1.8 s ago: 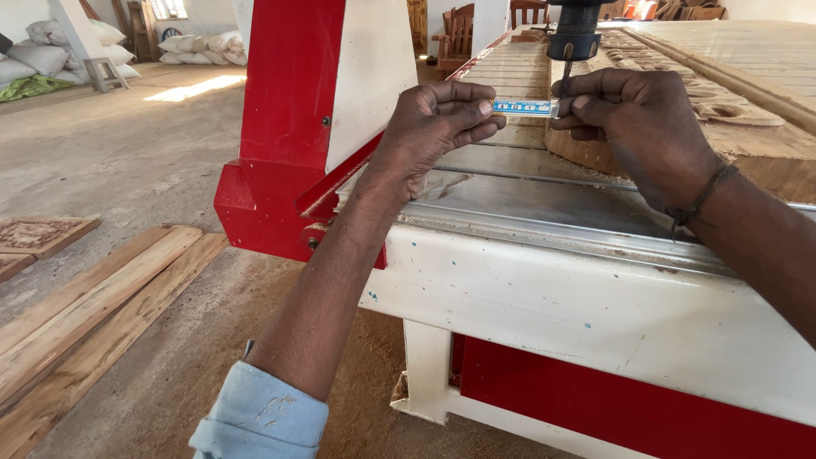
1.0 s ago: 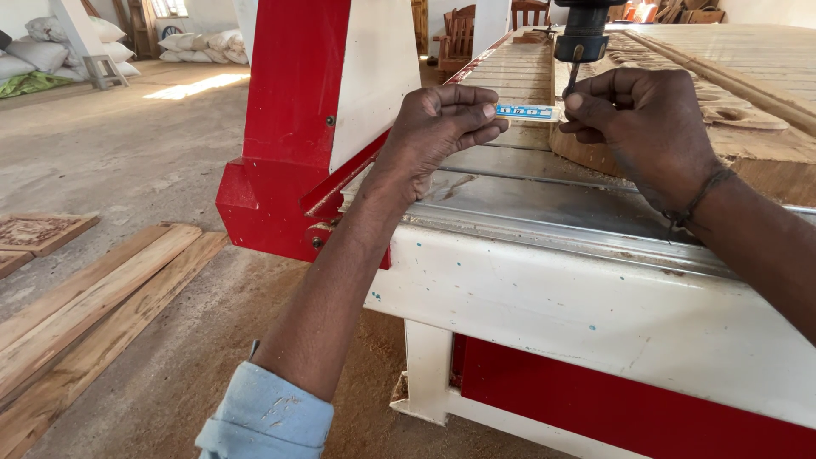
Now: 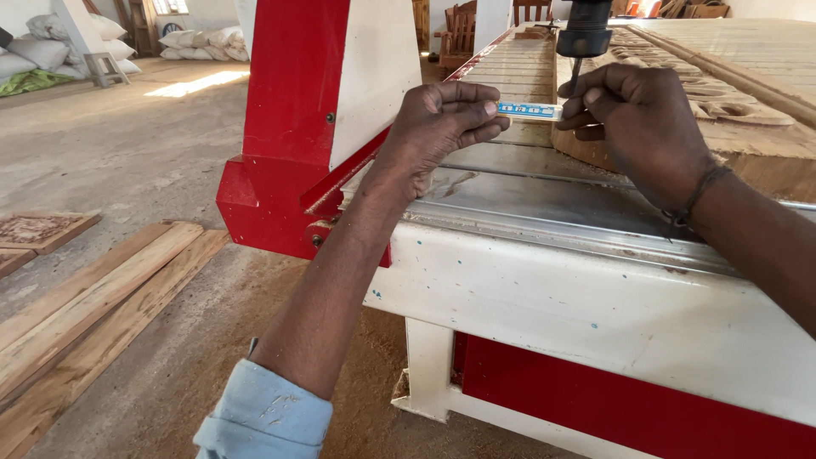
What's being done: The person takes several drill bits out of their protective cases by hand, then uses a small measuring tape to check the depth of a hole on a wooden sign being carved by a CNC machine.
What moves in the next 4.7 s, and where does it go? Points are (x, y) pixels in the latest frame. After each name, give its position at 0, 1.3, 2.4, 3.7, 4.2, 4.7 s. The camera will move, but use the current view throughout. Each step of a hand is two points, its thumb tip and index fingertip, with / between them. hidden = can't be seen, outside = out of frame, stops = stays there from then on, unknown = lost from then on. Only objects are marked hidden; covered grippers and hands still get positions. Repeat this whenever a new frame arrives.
right hand: (591, 89)/(566, 97) (598, 76)/(575, 91) (577, 88)/(568, 98) (582, 90)/(570, 92) (585, 89)/(569, 93) (566, 88)/(570, 101)

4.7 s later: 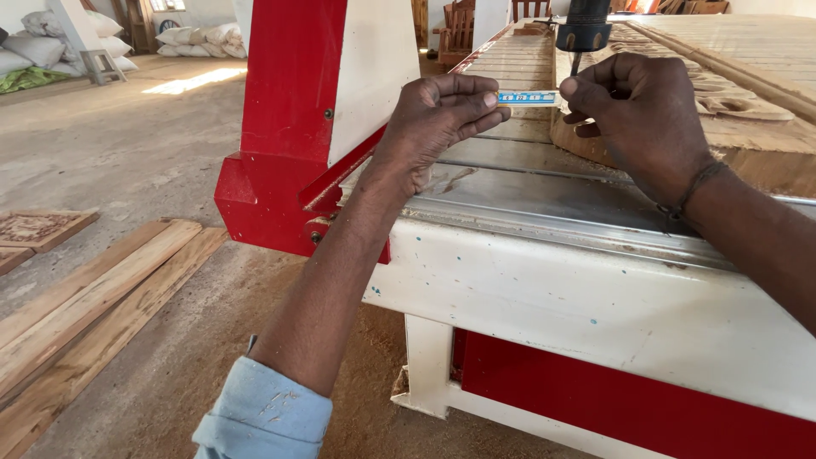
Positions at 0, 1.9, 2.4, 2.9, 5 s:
right hand: (567, 84)/(571, 97) outside outside outside outside

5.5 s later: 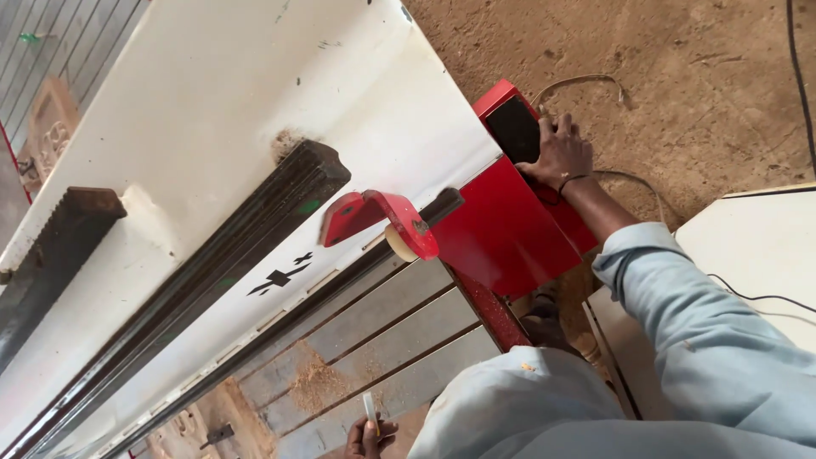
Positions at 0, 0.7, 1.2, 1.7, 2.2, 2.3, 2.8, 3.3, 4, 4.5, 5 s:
small clear plastic drill bit case with blue label: (371, 412) (383, 401) (391, 426) (326, 434) outside outside outside outside outside outside outside
smartphone with black power bank and cable: (514, 131) (521, 137) hidden hidden hidden hidden (367, 368) (377, 341) (384, 336) (391, 334) (391, 334)
left hand: (367, 409)/(376, 402) (373, 409)/(388, 408) (384, 439)/(398, 436) (321, 448)/(336, 444) outside outside outside outside outside outside outside
right hand: (517, 169)/(547, 120) (519, 159)/(534, 124) (527, 142)/(528, 141) (659, 118)/(665, 134) unknown

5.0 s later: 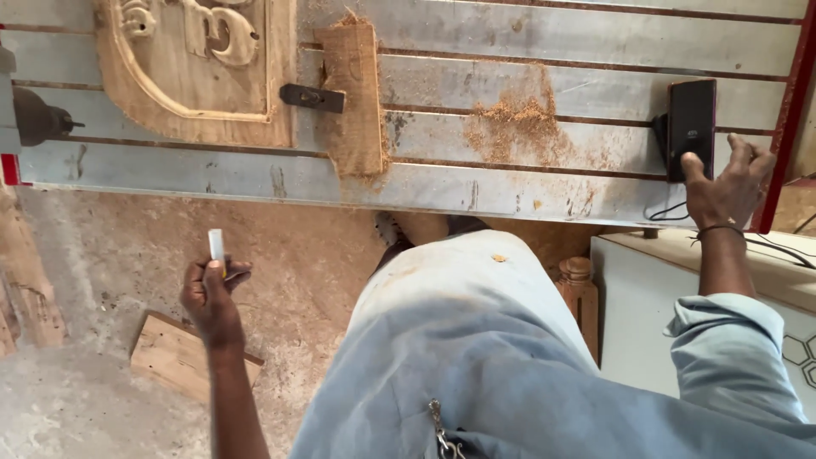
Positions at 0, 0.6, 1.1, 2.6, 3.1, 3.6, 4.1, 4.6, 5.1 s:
small clear plastic drill bit case with blue label: (217, 247) (260, 230) (259, 228) (283, 224) (283, 230) (283, 230) (287, 222) stops
left hand: (214, 264)/(228, 259) (255, 244)/(268, 239) (252, 242)/(266, 237) (279, 238)/(291, 235) (278, 244)/(290, 239) (278, 243)/(291, 239) (282, 236)/(294, 233) stops
right hand: (692, 167)/(732, 145) (663, 144)/(717, 134) (663, 146)/(716, 133) (666, 148)/(717, 132) (667, 151)/(711, 140) (678, 165)/(723, 151) (722, 158)/(737, 133) (697, 191)/(708, 173) (662, 153)/(715, 135)

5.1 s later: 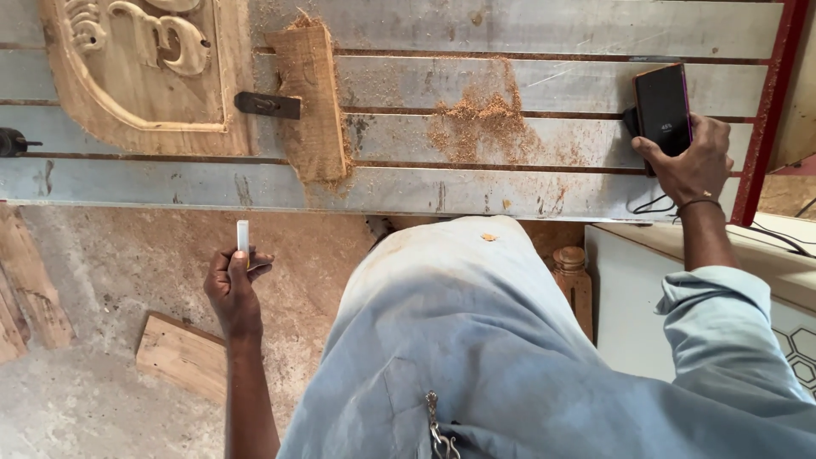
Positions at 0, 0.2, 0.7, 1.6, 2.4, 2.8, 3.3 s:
right hand: (634, 145)/(690, 124) (636, 143)/(686, 127) (640, 144)/(687, 125) (664, 166)/(683, 147) (688, 138)/(690, 133) (673, 130)/(686, 133) (674, 129)/(686, 132)

